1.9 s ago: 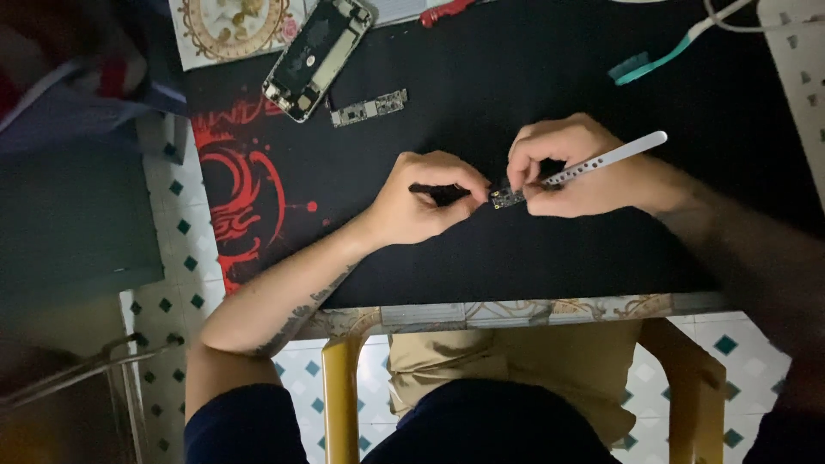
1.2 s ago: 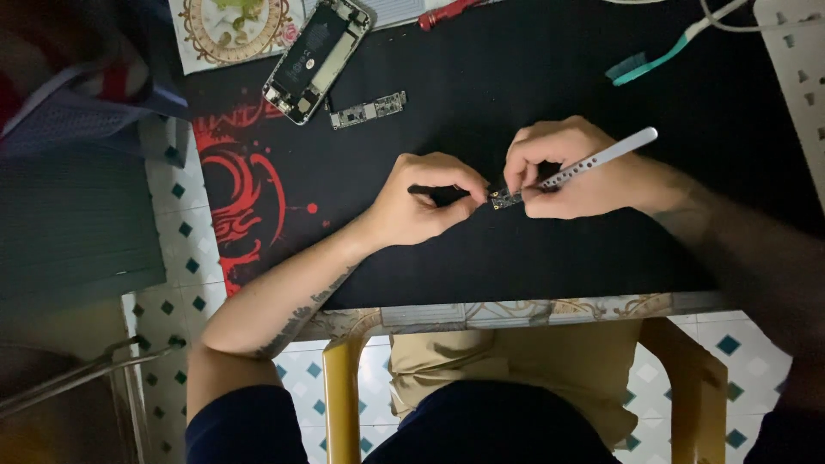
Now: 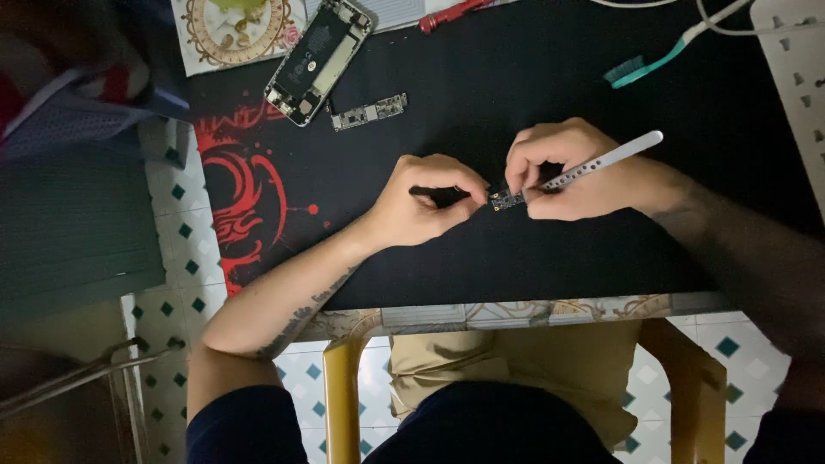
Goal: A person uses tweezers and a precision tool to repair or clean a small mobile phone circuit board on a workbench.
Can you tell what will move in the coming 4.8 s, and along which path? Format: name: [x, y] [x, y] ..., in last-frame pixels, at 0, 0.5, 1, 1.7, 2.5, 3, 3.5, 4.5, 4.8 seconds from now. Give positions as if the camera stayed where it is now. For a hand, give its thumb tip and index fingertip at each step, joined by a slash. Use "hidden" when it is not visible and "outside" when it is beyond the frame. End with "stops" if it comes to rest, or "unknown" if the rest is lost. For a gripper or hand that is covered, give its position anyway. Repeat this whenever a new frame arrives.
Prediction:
silver perforated tweezers: [598, 162] [597, 163] [599, 168] [602, 164] [635, 136] [612, 160] [612, 159] [599, 171] [596, 174]
thin black precision tool: [442, 193] [443, 195] [443, 194] [444, 195] [444, 199] [445, 227] [448, 218] [446, 206] [445, 205]
left hand: [483, 196]/[490, 204] [483, 196]/[490, 204] [484, 197]/[491, 206] [481, 196]/[491, 206] [489, 201]/[487, 206] [487, 221]/[492, 223] [486, 207]/[490, 221] [484, 204]/[490, 215] [481, 204]/[490, 214]
right hand: [526, 184]/[526, 197] [533, 183]/[529, 198] [528, 186]/[529, 203] [530, 184]/[526, 199] [545, 175]/[540, 171] [536, 209]/[531, 204] [539, 200]/[554, 191] [530, 194]/[544, 195] [531, 194]/[542, 196]

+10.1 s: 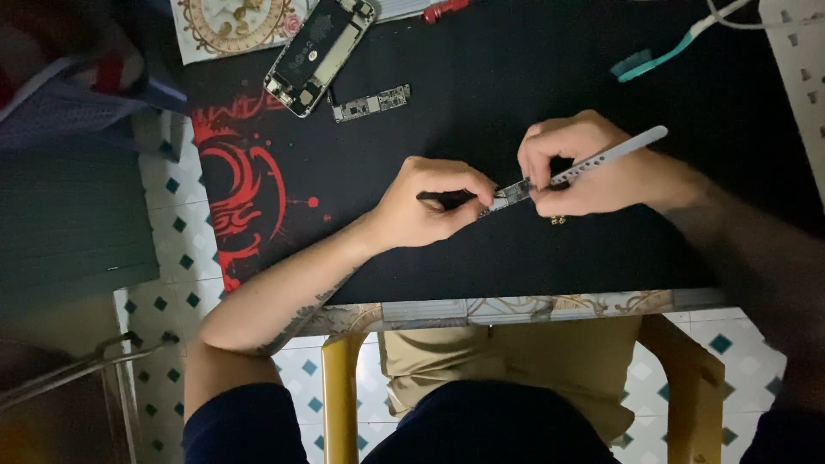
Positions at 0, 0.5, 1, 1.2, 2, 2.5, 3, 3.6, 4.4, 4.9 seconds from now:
silver perforated tweezers: [601, 157] [602, 154] [600, 152] [600, 155] [604, 153] [605, 145] [607, 141] [600, 138] [573, 156] [570, 155]
left hand: [489, 199]/[494, 206] [486, 194]/[495, 207] [490, 197]/[494, 205] [488, 197]/[492, 207] [489, 199]/[493, 209] [486, 194]/[496, 204] [492, 203]/[495, 207] [497, 193]/[505, 192] [495, 197]/[509, 199] [489, 183]/[509, 177]
right hand: [534, 187]/[547, 193] [535, 181]/[545, 184] [532, 177]/[543, 185] [532, 183]/[543, 185] [534, 179]/[546, 185] [533, 177]/[547, 178] [531, 177]/[542, 170] [515, 137]/[515, 156] [516, 150]/[505, 141] [515, 147]/[506, 142]

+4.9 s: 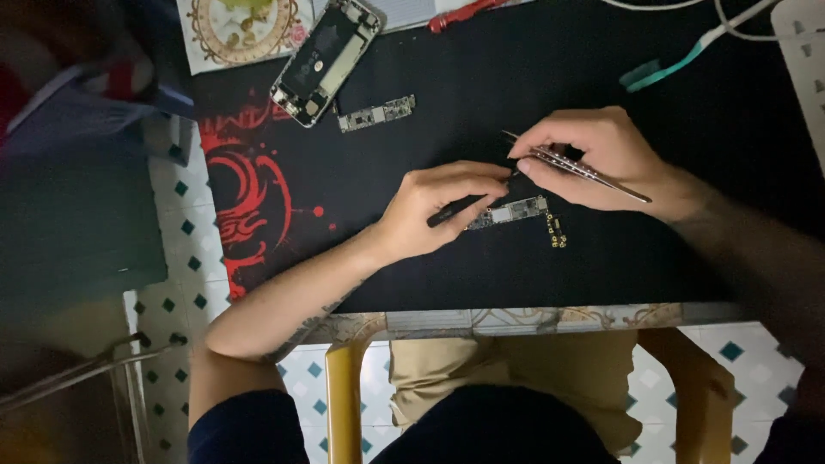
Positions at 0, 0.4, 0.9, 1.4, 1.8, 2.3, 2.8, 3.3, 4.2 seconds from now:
silver perforated tweezers: [577, 168] [574, 183] [569, 190] [563, 198] [559, 199] [523, 208] stops
right hand: [522, 159]/[512, 154] [523, 185]/[513, 173] [518, 184]/[512, 177] [518, 180]/[514, 181] [515, 187]/[512, 182] [524, 184]/[514, 178] stops

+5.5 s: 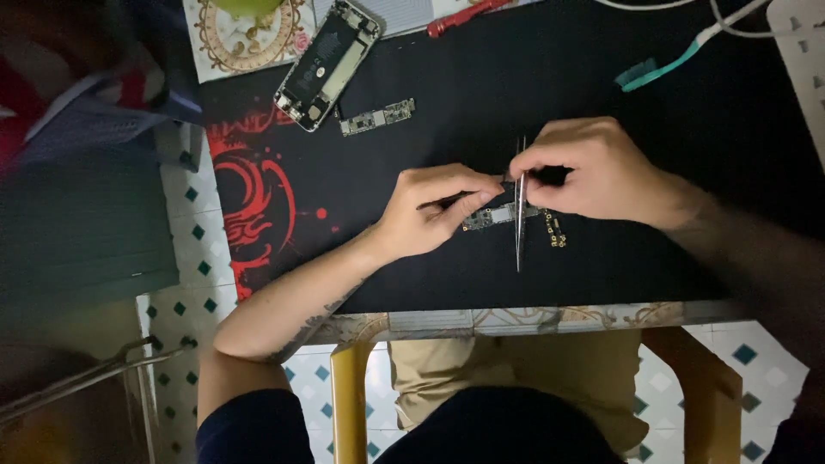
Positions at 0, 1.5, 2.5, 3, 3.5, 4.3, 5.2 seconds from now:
silver perforated tweezers: [521, 204] [568, 199] [596, 233] [606, 245] [556, 201] [565, 210] [619, 168]
thin black precision tool: [449, 198] [443, 201] [445, 223] [471, 251] [454, 212] [444, 202] [450, 216]
phone circuit board with gold-dotted arm: [503, 215] [503, 215] [503, 215] [519, 212] [499, 206] [500, 204] [513, 197]
left hand: [490, 188]/[506, 190] [486, 194]/[494, 191] [487, 212]/[503, 215] [506, 244]/[520, 244] [490, 199]/[507, 199] [502, 192]/[504, 186] [507, 209]/[506, 203]
right hand: [527, 171]/[514, 176] [598, 200]/[528, 185] outside [545, 223]/[556, 210] [509, 179]/[511, 173] [499, 180]/[514, 187] [525, 187]/[535, 184]

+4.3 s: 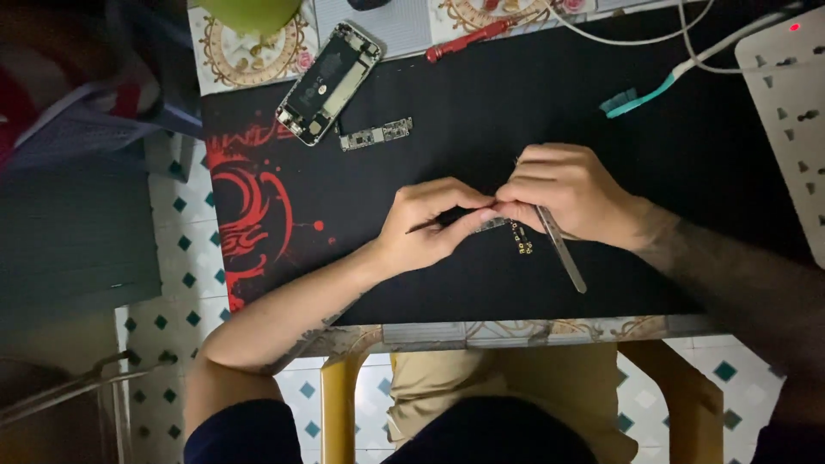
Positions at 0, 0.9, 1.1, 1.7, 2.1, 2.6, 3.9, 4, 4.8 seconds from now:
silver perforated tweezers: [552, 229] [602, 191] [594, 198] [578, 216] [578, 216] [578, 215] [581, 223] stops
thin black precision tool: [438, 219] [444, 232] [447, 233] [445, 232] [446, 230] [447, 229] [432, 225] [435, 225] [448, 234]
left hand: [493, 211]/[495, 205] [498, 227]/[497, 221] [501, 228]/[500, 222] [497, 221]/[492, 229] [490, 219]/[487, 233] [491, 223]/[485, 236] [487, 214]/[480, 227] [485, 212]/[484, 227] [493, 227]/[489, 234]
right hand: [491, 199]/[504, 206] [515, 206]/[524, 204] [517, 207]/[513, 196] [520, 220]/[519, 219] [520, 217]/[524, 229] [521, 219]/[523, 230] [524, 220]/[536, 239] stops

